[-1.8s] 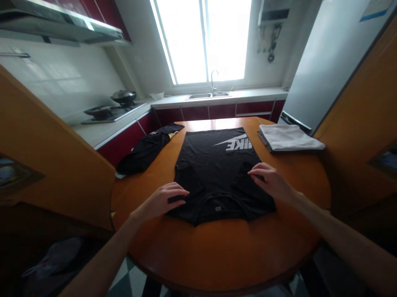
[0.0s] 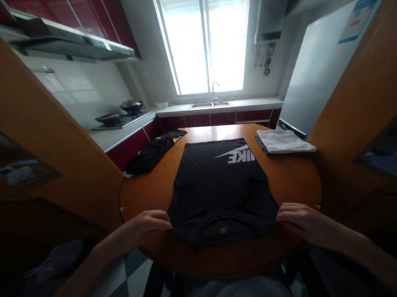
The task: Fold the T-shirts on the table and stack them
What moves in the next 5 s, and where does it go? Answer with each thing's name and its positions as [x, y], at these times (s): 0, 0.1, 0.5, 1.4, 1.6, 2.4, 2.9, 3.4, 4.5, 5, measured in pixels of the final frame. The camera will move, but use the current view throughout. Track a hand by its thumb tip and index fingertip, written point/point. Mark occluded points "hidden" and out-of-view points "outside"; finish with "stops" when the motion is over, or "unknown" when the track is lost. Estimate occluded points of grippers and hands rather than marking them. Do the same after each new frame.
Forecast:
black Nike T-shirt: [221, 188] [222, 193] [220, 175] [219, 168] stops
left hand: [167, 226]/[173, 233] [167, 228]/[173, 235] [179, 182]/[180, 180] [183, 171]/[182, 170] [183, 168]/[183, 168] [203, 175]/[204, 166] [206, 179]/[206, 170] [185, 162]/[185, 157] [200, 175]/[201, 168] [181, 169]/[182, 163]
right hand: [283, 219]/[278, 228] [287, 222]/[284, 230] [263, 173]/[258, 173] [245, 160]/[244, 160] [246, 159]/[245, 158] [238, 166]/[236, 161] [237, 171]/[241, 162] [269, 148]/[268, 144] [243, 168]/[243, 162] [272, 148]/[275, 142]

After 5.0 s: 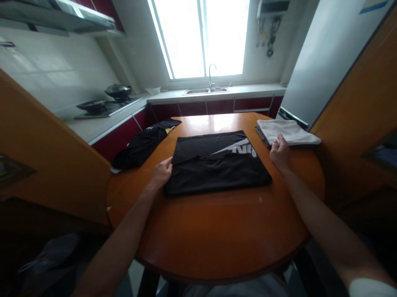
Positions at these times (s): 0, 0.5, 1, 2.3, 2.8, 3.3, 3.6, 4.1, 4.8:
black Nike T-shirt: [215, 163] [215, 163] [215, 163] [215, 163] [215, 163] [215, 163] [215, 163] [215, 163] [218, 203]
left hand: [173, 164]/[175, 158] [172, 164]/[172, 163] [175, 166]/[175, 166] [200, 174]/[198, 163] [204, 179]/[202, 166] [201, 175]/[201, 166] [187, 193]/[193, 179] [166, 197]/[178, 191] [143, 233]/[152, 233]
right hand: [274, 141]/[276, 134] [249, 157]/[250, 154] [250, 157]/[251, 153] [235, 162]/[236, 152] [229, 167]/[227, 160] [234, 165]/[229, 160] [247, 189]/[239, 174] [268, 181]/[256, 179] [290, 208]/[285, 205]

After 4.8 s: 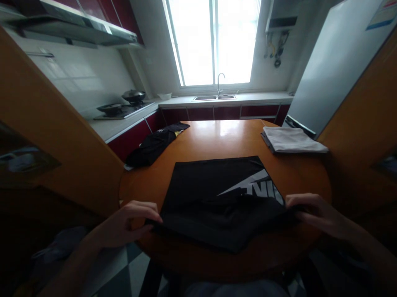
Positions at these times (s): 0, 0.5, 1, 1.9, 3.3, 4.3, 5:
black Nike T-shirt: [223, 202] [221, 186] stops
left hand: [155, 223]/[162, 224] [177, 169]/[178, 168] [180, 166]/[181, 166] [223, 179]/[223, 168] [182, 167]/[181, 168] [219, 175]/[216, 165] [193, 167]/[186, 162]
right hand: [294, 212]/[289, 209] [259, 163]/[258, 161] [255, 160]/[255, 160] [224, 176]/[223, 166] [256, 161]/[255, 158] [234, 166]/[237, 159] [246, 161]/[250, 156]

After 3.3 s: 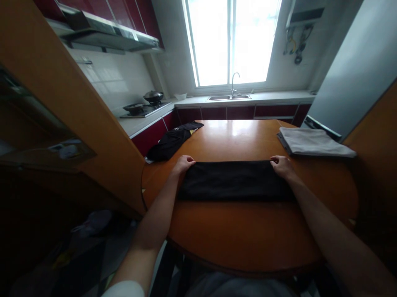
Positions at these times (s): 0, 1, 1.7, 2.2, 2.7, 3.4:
left hand: [196, 163]/[195, 164] [232, 172]/[228, 163] [206, 163]/[199, 158] [233, 178]/[234, 168] stops
right hand: [271, 161]/[270, 159] [247, 165]/[250, 158] [260, 160]/[264, 156] [238, 175]/[239, 164] [239, 174]/[240, 165] [274, 165]/[278, 166]

